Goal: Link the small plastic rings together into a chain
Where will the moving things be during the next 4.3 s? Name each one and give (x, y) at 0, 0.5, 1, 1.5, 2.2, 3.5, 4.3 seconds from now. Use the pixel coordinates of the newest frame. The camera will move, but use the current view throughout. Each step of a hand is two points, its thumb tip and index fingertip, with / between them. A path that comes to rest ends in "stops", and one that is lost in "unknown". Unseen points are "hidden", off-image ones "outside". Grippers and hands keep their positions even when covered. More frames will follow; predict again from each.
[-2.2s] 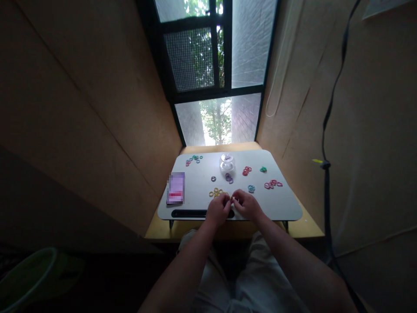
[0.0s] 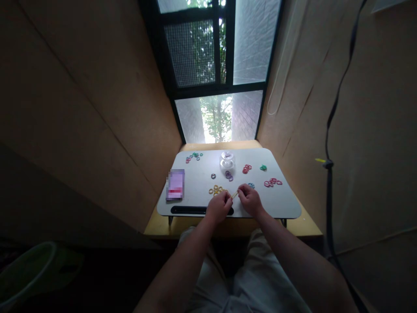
right hand: (238, 191)/(238, 194) (234, 199)/(234, 201) (233, 198)/(235, 202) (235, 198)/(236, 200) (235, 198)/(234, 200) (234, 200)/(229, 194) (232, 195)/(231, 201)

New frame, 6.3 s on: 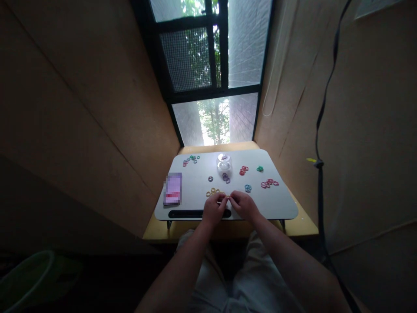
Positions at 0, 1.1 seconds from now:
left hand: (226, 198)/(227, 199) (213, 189)/(213, 190)

